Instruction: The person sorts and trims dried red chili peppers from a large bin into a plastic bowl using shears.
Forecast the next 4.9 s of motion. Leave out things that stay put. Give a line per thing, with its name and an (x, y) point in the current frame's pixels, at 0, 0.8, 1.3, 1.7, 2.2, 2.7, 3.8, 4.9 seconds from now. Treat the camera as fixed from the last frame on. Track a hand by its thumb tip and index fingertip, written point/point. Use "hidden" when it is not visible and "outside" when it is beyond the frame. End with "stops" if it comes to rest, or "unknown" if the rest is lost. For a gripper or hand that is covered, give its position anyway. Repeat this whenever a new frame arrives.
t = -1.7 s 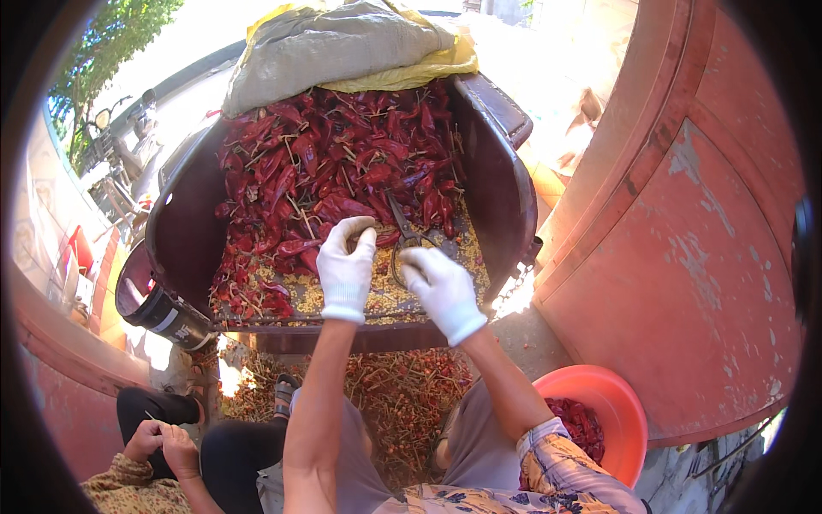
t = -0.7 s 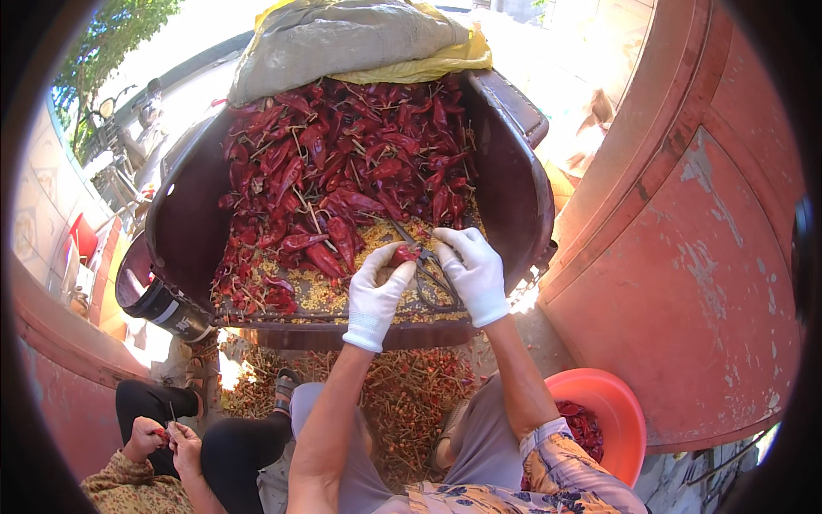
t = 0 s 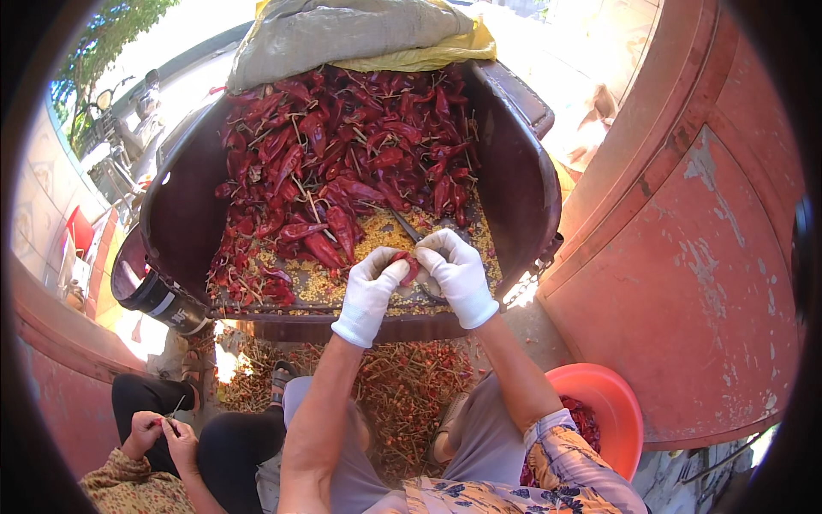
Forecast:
handful of dried red chili peppers: (406, 265) (405, 264) (403, 264) (400, 263) (400, 267) (405, 264) (356, 250) (378, 247)
left hand: (404, 261)/(408, 258) (416, 269)/(394, 235) (411, 267)/(404, 252) (410, 264)/(404, 258) (409, 266)/(408, 263) (414, 264)/(400, 247) (362, 247)/(357, 232) (388, 249)/(381, 231)
right hand: (421, 249)/(423, 250) (425, 252)/(429, 248) (421, 253)/(425, 247) (420, 252)/(422, 251) (424, 246)/(421, 251) (421, 247)/(422, 250) (429, 252)/(423, 250) (412, 241)/(409, 226)

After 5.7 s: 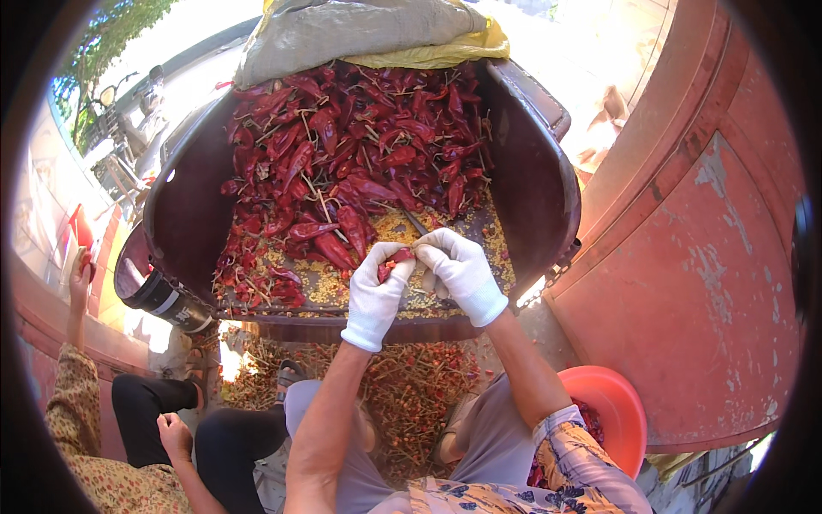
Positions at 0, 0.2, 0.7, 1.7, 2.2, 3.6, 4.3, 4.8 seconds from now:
dark metal shears: (423, 231) (423, 231) (422, 247) (410, 262) (401, 274) (412, 357) (425, 242) (425, 242)
handful of dried red chili peppers: (393, 262) (367, 252) (344, 246) (328, 242) (335, 246) (336, 310) (362, 248) (373, 251)
left hand: (405, 260)/(403, 251) (385, 247)/(381, 237) (359, 238)/(359, 233) (341, 235)/(340, 226) (347, 236)/(345, 232) (353, 331)/(361, 304) (388, 243)/(355, 232) (393, 238)/(395, 234)
right hand: (424, 248)/(420, 251) (445, 271)/(453, 250) (440, 279)/(437, 237) (421, 286)/(422, 250) (400, 294)/(403, 269) (429, 381)/(399, 349) (452, 206)/(467, 191) (460, 205)/(473, 187)

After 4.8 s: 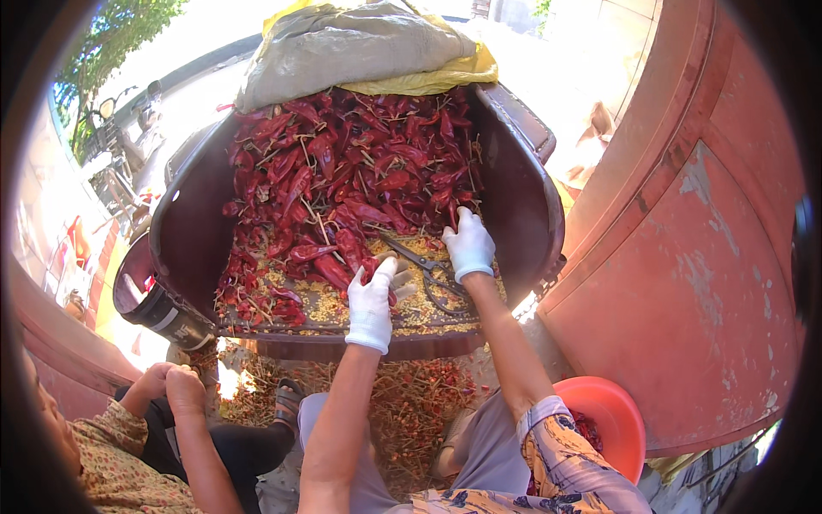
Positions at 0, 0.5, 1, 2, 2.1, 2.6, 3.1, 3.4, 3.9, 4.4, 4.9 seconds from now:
handful of dried red chili peppers: (370, 272) (368, 275) (355, 276) (376, 271) (384, 276) (387, 276) (321, 270) (331, 273) (370, 279) (362, 280) (360, 282)
pale dried chili scrap: hidden hidden hidden hidden hidden (421, 285) (415, 370) hidden hidden hidden hidden
left hand: (389, 260)/(390, 256) (384, 262)/(387, 257) (367, 257)/(366, 252) (399, 265)/(394, 256) (402, 270)/(393, 265) (412, 276)/(406, 271) (348, 257)/(338, 258) (347, 254)/(347, 250) (396, 275)/(393, 262) (386, 270)/(382, 256) (385, 273)/(380, 268)
right hand: (452, 227)/(464, 209) (450, 235)/(446, 231) (442, 235)/(446, 230) (421, 254)/(419, 248) (417, 258)/(416, 244) (416, 258)/(413, 256) (426, 333)/(427, 346) (403, 293)/(405, 265) (404, 279)/(403, 263) (405, 271)/(404, 249) (446, 243)/(445, 228)

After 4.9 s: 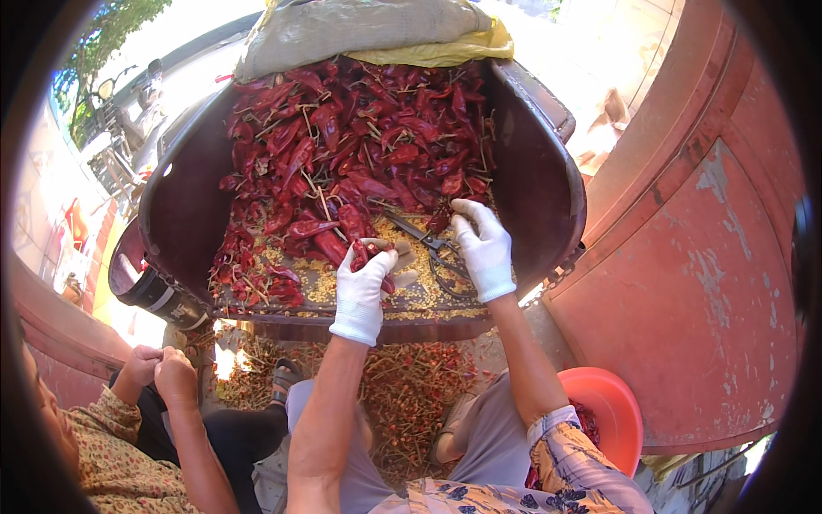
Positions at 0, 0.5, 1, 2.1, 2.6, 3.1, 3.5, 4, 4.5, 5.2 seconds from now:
dark metal shears: (432, 243) (432, 243) (432, 243) (432, 243) (432, 243) (432, 243) (432, 243) (432, 243) (420, 251) (415, 262)
handful of dried red chili peppers: (365, 260) (360, 258) (371, 257) (383, 253) (398, 259) (382, 259) (360, 255) (352, 251) (345, 251) (346, 258)
small dark red chili pepper: hidden hidden hidden (429, 225) (422, 250) (408, 249) (387, 241) (381, 242) (374, 236) hidden
left hand: (392, 251)/(387, 244) (391, 243)/(386, 242) (394, 246)/(395, 238) (410, 244)/(402, 226) (428, 256)/(422, 247) (412, 256)/(410, 245) (387, 245)/(384, 235) (376, 240)/(376, 236) (373, 241)/(375, 231) (378, 256)/(378, 248)
right hand: (458, 220)/(457, 205) (434, 228)/(427, 210) (438, 231)/(438, 222) (444, 218)/(444, 212) (431, 231)/(427, 229) (443, 256)/(430, 269) (441, 290)/(439, 287) (457, 274)/(457, 235) (421, 278)/(420, 239) (415, 287)/(415, 251)

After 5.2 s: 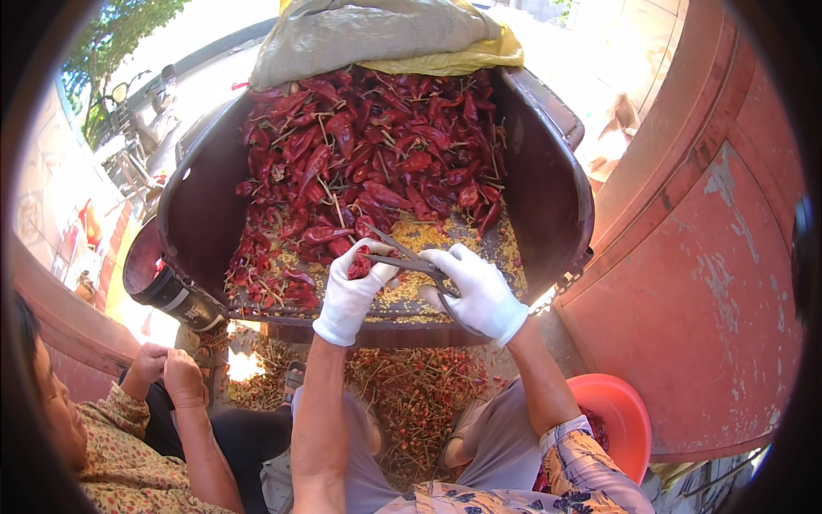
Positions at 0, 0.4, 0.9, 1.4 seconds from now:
dark metal shears: (426, 267) (419, 267) (434, 249) (438, 259)
handful of dried red chili peppers: (360, 263) (353, 263) (354, 258) (379, 258)
left hand: (391, 262)/(391, 254) (386, 261)/(388, 254) (383, 262)/(366, 241) (400, 253)/(401, 253)
right hand: (427, 292)/(427, 257) (421, 294)/(422, 257) (435, 274)/(438, 239) (465, 231)/(480, 213)

